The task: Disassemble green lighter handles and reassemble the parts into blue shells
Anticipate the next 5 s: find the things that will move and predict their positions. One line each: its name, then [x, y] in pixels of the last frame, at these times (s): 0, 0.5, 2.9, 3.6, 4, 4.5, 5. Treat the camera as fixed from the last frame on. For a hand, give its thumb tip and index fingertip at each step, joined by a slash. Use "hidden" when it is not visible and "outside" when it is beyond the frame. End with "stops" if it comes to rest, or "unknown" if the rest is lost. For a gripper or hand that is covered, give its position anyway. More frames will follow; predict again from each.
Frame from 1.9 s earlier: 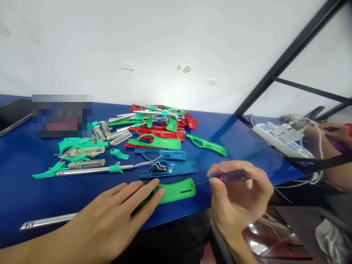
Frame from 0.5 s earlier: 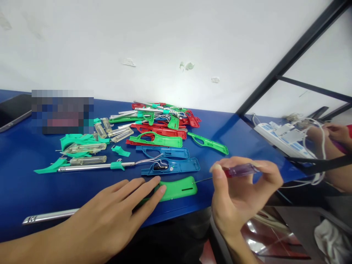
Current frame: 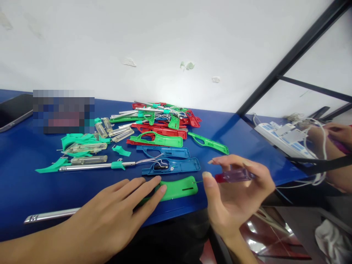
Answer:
purple-handled screwdriver: [232, 177] [235, 168] hidden [211, 161] [209, 163] [240, 137] [217, 170]
left hand: [127, 205]/[165, 195] [126, 205]/[166, 194] [142, 205]/[159, 186] [130, 206]/[160, 187] [124, 206]/[160, 187] [127, 205]/[160, 188] [125, 202]/[161, 188]
right hand: [204, 173]/[246, 162] [215, 172]/[267, 153] unknown

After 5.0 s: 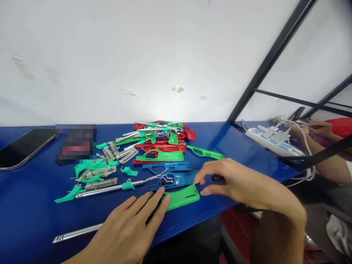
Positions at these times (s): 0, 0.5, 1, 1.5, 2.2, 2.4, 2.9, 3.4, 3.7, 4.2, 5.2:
purple-handled screwdriver: [217, 178] [209, 177] hidden hidden hidden hidden hidden hidden hidden hidden hidden
green lighter with metal tube: [176, 199] [178, 201] [177, 206] [175, 202] [176, 201] [177, 203] [178, 204] [179, 205] [178, 205] [178, 208] [178, 208]
left hand: [140, 220]/[170, 202] [148, 221]/[172, 203] [160, 230]/[171, 206] [152, 228]/[170, 206] [156, 229]/[171, 205] [159, 231]/[170, 208] [160, 233]/[172, 208] [159, 233]/[174, 207] [158, 233]/[172, 208] [170, 237]/[173, 204] [170, 233]/[174, 203]
right hand: [201, 193]/[196, 187] [197, 189]/[197, 193] [198, 194]/[198, 198] [189, 185]/[198, 194] [205, 198]/[190, 187] [210, 200]/[191, 189] [207, 198]/[206, 204] [201, 195]/[207, 199] [200, 187]/[208, 192] [132, 160]/[142, 162] [94, 137]/[124, 147]

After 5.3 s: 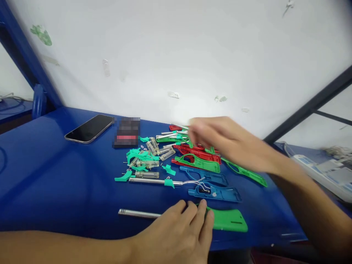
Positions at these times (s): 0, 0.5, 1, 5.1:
left hand: [213, 245]/[213, 212] [199, 237]/[213, 216] [186, 227]/[204, 215] unknown
right hand: [189, 122]/[200, 147] [235, 229]/[232, 213] [240, 229]/[236, 212] unknown

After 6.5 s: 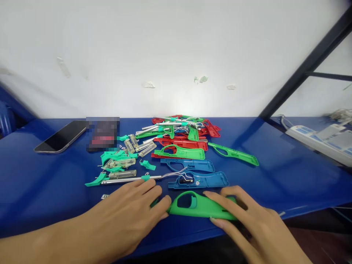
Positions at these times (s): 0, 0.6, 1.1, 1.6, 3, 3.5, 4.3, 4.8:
green lighter with metal tube: [190, 205] [193, 202] [192, 201] [193, 202] [190, 205] [191, 203] [186, 193] [183, 207]
green handle shell half: hidden hidden hidden hidden [192, 218] [191, 217] [195, 218] [237, 219]
left hand: [150, 205]/[165, 209] [155, 212]/[171, 199] [146, 202]/[170, 198] [166, 205]/[174, 200] [165, 204]/[178, 199] [166, 204]/[177, 198] [164, 192]/[167, 189] [161, 201]/[159, 207]
right hand: [217, 216]/[203, 195] [214, 215]/[204, 195] [212, 214]/[204, 195] [215, 212]/[207, 197] [215, 214]/[207, 199] [212, 215]/[208, 200] [211, 216]/[209, 185] [244, 227]/[237, 197]

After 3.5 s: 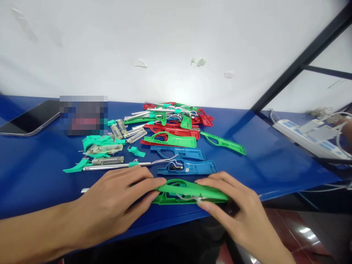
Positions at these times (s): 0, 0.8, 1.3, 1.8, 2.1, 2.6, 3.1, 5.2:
green lighter with metal tube: [179, 188] [175, 179] [172, 193] [173, 190] [174, 188] [172, 187] [173, 196] [173, 199]
green handle shell half: [179, 202] [183, 203] [222, 202] [236, 181] [244, 166] stops
clear fuel tank: hidden [200, 200] [200, 200] [200, 200] [200, 200] [200, 192] [202, 200] [203, 192]
left hand: [154, 190]/[165, 184] [152, 179]/[155, 176] [149, 187]/[147, 193] unknown
right hand: [200, 200]/[197, 186] [198, 200]/[199, 172] [228, 209]/[224, 183] unknown

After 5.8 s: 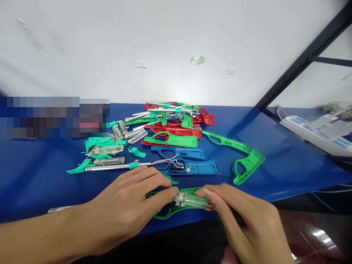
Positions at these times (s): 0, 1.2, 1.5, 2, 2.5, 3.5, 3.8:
green lighter with metal tube: [169, 207] [171, 203] [169, 196] [160, 198] stops
clear fuel tank: [194, 200] [194, 194] [209, 194] [186, 200] [135, 125] [122, 135] [114, 137]
left hand: [164, 197]/[178, 196] [156, 190]/[167, 195] [156, 186]/[168, 185] [170, 193]/[174, 199] [126, 124]/[126, 129] [114, 128]/[117, 132] [113, 125]/[117, 129]
right hand: [211, 191]/[201, 200] [205, 193]/[202, 188] [213, 195]/[213, 193] [195, 201]/[191, 195] [141, 130]/[145, 129] [135, 136]/[136, 136] [137, 110]/[144, 116]

